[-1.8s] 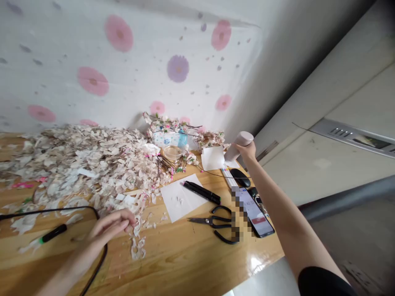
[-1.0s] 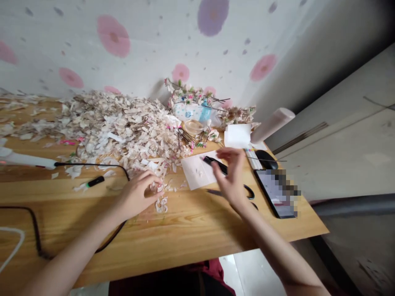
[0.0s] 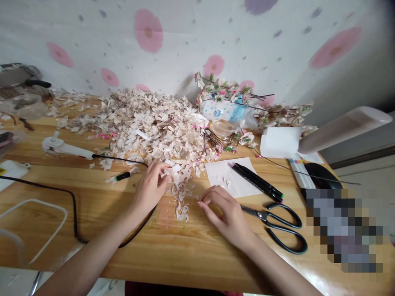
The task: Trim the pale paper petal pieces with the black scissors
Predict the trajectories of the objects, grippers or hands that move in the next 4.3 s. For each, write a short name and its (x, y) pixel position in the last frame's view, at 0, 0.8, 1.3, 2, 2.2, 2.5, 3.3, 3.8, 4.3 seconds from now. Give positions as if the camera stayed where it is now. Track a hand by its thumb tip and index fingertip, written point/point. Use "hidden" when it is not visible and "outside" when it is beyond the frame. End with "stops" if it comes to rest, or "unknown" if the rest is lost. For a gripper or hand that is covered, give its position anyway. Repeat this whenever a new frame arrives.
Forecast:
pale paper petal piece: (171, 171) (191, 192) (193, 203) (193, 213) (191, 215) (192, 215) (195, 219) stops
left hand: (167, 175)/(170, 167) (183, 193)/(189, 184) (186, 201)/(193, 201) (192, 210)/(196, 217) (184, 208)/(193, 215) (187, 208)/(196, 216) (194, 213)/(197, 220) (194, 217)/(195, 223) (194, 217)/(195, 222)
right hand: (201, 203)/(205, 210) (198, 201)/(198, 196) (200, 206)/(198, 207) (201, 216)/(196, 214) (202, 218)/(197, 217) (201, 217)/(198, 215) (202, 217)/(199, 218) (199, 220)/(201, 219) (200, 217)/(197, 216)

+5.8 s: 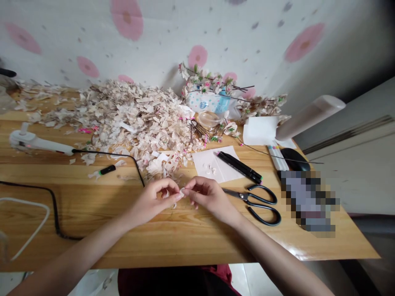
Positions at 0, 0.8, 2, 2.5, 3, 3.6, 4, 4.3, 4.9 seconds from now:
black scissors: (248, 197) (248, 198) (182, 196) (188, 193) (187, 192) (189, 192) (189, 193) (189, 194) (188, 198)
pale paper petal piece: (182, 193) (178, 187) (172, 162) (179, 170) (180, 171) (182, 173) stops
left hand: (182, 193)/(179, 197) (179, 187)/(177, 187) (171, 165)/(168, 164) (179, 171)/(175, 172) (181, 172)/(176, 174) (182, 174)/(177, 175) (183, 175)/(178, 175) (183, 174)/(180, 174) (182, 177)/(179, 177)
right hand: (182, 192)/(185, 194) (265, 211)/(255, 199) (188, 216)/(172, 206) (193, 207)/(182, 210) (196, 209)/(182, 214) (196, 208)/(184, 216) (198, 208)/(185, 218) (199, 209)/(185, 218) (197, 213)/(187, 219)

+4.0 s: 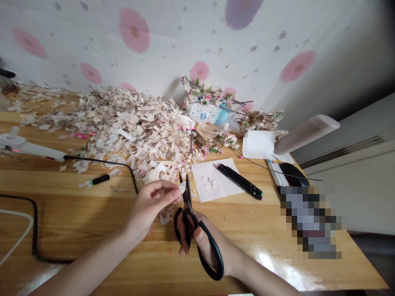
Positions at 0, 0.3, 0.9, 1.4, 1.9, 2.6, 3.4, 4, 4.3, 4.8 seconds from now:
black scissors: (189, 213) (189, 214) (188, 218) (187, 220) (186, 220) (186, 221) (186, 220) (188, 214) (197, 209) (203, 198)
pale paper petal piece: (182, 187) (182, 188) (180, 190) (176, 191) (174, 189) (171, 188) (167, 183) (166, 178) (180, 214) (187, 205)
left hand: (182, 191)/(178, 189) (183, 189)/(179, 188) (182, 193)/(178, 192) (179, 192)/(174, 193) (175, 190)/(170, 191) (170, 187)/(168, 186) (168, 184)/(166, 182) (168, 182)/(166, 176) (182, 212)/(182, 198) (190, 217)/(186, 216)
right hand: (200, 232)/(183, 240) (200, 233)/(183, 241) (198, 238)/(185, 241) (193, 240)/(189, 243) (189, 240)/(190, 246) (190, 241)/(191, 244) (187, 243)/(192, 245) (196, 233)/(190, 237) (180, 219)/(183, 218) (187, 206)/(190, 209)

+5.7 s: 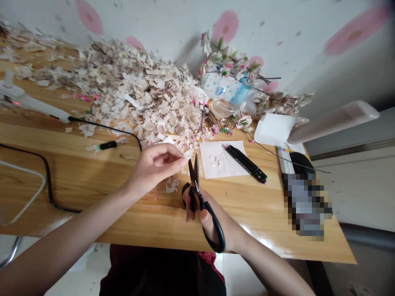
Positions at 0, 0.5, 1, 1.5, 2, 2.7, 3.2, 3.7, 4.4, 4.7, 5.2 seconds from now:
black scissors: (196, 190) (196, 190) (196, 191) (198, 196) (200, 193) (198, 195) (202, 190) (203, 186) (197, 189) stops
pale paper petal piece: (187, 159) (190, 165) (189, 165) (186, 170) (188, 167) (184, 169) (182, 171) (187, 164) (190, 165) stops
left hand: (187, 161)/(182, 162) (192, 169)/(183, 171) (192, 171)/(181, 173) (187, 176)/(178, 175) (191, 173)/(184, 171) (185, 170)/(179, 171) (187, 171)/(179, 173) (189, 166)/(187, 162) (192, 165)/(184, 159) (190, 164)/(176, 161) (190, 166)/(174, 164)
right hand: (203, 216)/(189, 209) (203, 215)/(190, 210) (207, 216)/(192, 213) (207, 222)/(200, 219) (204, 216)/(200, 215) (199, 218)/(203, 216) (214, 210)/(200, 214) (212, 206)/(198, 208) (203, 215)/(193, 209) (202, 217)/(191, 208) (207, 219)/(187, 206)

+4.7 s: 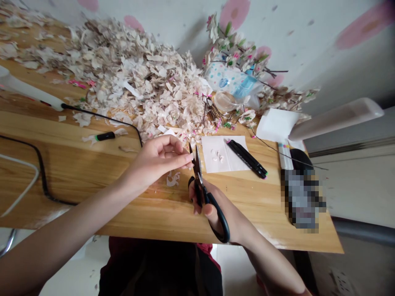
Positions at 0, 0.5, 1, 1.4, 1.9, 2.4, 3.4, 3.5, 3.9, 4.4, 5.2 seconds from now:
black scissors: (200, 183) (200, 184) (199, 183) (199, 183) (200, 185) (223, 165) (234, 156) (238, 152) (219, 160) (212, 162) (230, 155)
pale paper petal piece: (193, 159) (193, 160) (193, 161) (193, 161) (192, 161) (197, 173) hidden hidden hidden hidden hidden
left hand: (194, 157)/(179, 154) (194, 159)/(177, 157) (195, 162)/(177, 159) (195, 161)/(175, 159) (194, 163)/(176, 157) (198, 179)/(192, 169) (194, 166)/(191, 164) (193, 164)/(190, 163) (173, 125)/(184, 138) (191, 156)/(188, 157) (167, 142)/(168, 143)
right hand: (208, 211)/(193, 202) (214, 214)/(189, 200) (209, 212)/(191, 203) (209, 213)/(194, 205) (209, 217)/(201, 208) (202, 174)/(202, 172) (230, 156)/(229, 161) (232, 153)/(228, 155) (213, 160)/(223, 162) (206, 166)/(219, 159) (217, 155)/(228, 155)

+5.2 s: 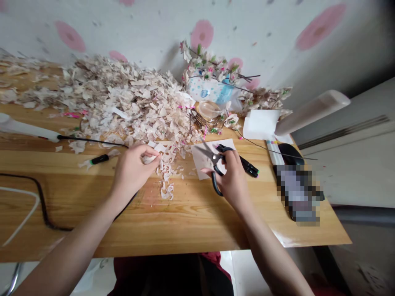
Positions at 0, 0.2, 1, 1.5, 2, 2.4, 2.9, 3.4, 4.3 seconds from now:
black scissors: (217, 161) (230, 158) (221, 163) (218, 164) (216, 165) (208, 174) stops
pale paper petal piece: hidden hidden hidden (145, 145) (150, 144) (181, 178) (188, 177) (193, 179) (195, 186)
left hand: (157, 157)/(158, 158) (157, 154)/(162, 153) (162, 159)/(161, 161) (149, 147)/(148, 144) (151, 144)/(153, 139) (185, 173)/(185, 163) (185, 180)/(190, 171) (183, 181)/(189, 183) (189, 188)/(195, 188)
right hand: (204, 163)/(216, 161) (215, 158)/(219, 162) (206, 165)/(209, 167) (203, 166)/(207, 168) (202, 166)/(206, 169) (190, 177)/(194, 177) (193, 175)/(199, 176) (194, 177)/(201, 178) (194, 181)/(200, 182)

